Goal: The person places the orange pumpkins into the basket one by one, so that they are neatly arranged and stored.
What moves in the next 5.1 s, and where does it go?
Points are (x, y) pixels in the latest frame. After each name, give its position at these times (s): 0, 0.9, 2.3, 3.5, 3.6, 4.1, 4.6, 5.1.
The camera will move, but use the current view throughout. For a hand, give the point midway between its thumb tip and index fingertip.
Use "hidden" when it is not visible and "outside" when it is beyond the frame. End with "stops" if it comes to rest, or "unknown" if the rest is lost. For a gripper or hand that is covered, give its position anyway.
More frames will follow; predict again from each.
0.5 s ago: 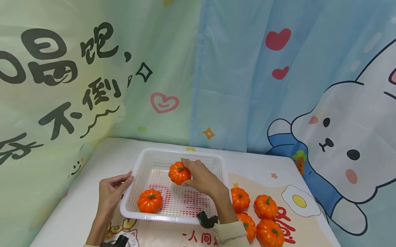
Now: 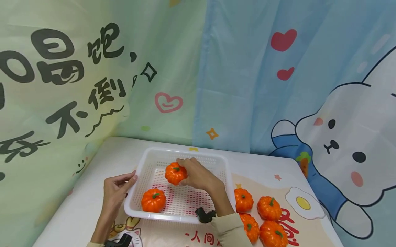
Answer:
small orange pumpkin: (176, 174) (166, 173) (160, 178) stops
right hand: (184, 171) (174, 171) (168, 175) (169, 172) (170, 172) (175, 171) (180, 173) (187, 172)

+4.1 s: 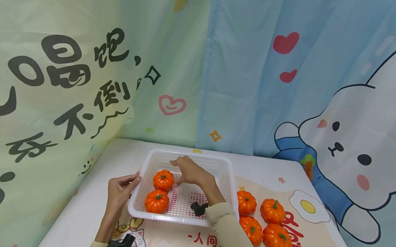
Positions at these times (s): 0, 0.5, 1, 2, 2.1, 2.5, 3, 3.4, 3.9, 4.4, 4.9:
right hand: (178, 172) (183, 174) (190, 174) (208, 174) (209, 174) (216, 174) (225, 176) (232, 177) (240, 178) (245, 186) (247, 193)

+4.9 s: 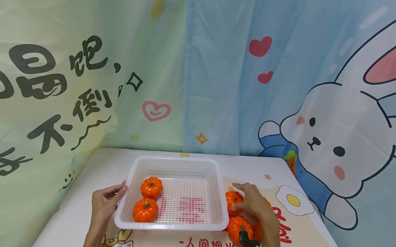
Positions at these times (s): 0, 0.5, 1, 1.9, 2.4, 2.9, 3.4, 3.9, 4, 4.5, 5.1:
small orange pumpkin: (234, 202) (234, 202) (234, 201) (236, 199) (236, 196) (236, 196) stops
right hand: (235, 193) (236, 196) (235, 197) (237, 196) (237, 196) (239, 195) (239, 194) (241, 195) stops

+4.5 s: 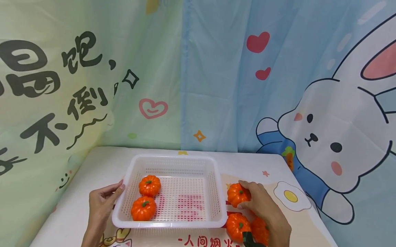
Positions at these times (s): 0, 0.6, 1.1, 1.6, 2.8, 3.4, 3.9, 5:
small orange pumpkin: (238, 195) (237, 193) (237, 192) (234, 192) (216, 192) (209, 192) (204, 194) (186, 203)
right hand: (241, 191) (240, 190) (240, 189) (237, 189) (218, 188) (212, 189) (207, 192) (190, 200)

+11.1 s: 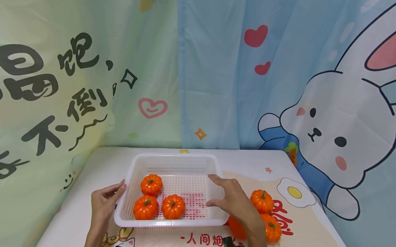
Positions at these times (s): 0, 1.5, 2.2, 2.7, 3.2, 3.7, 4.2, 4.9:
right hand: (212, 186) (247, 187) (258, 191) (263, 193) stops

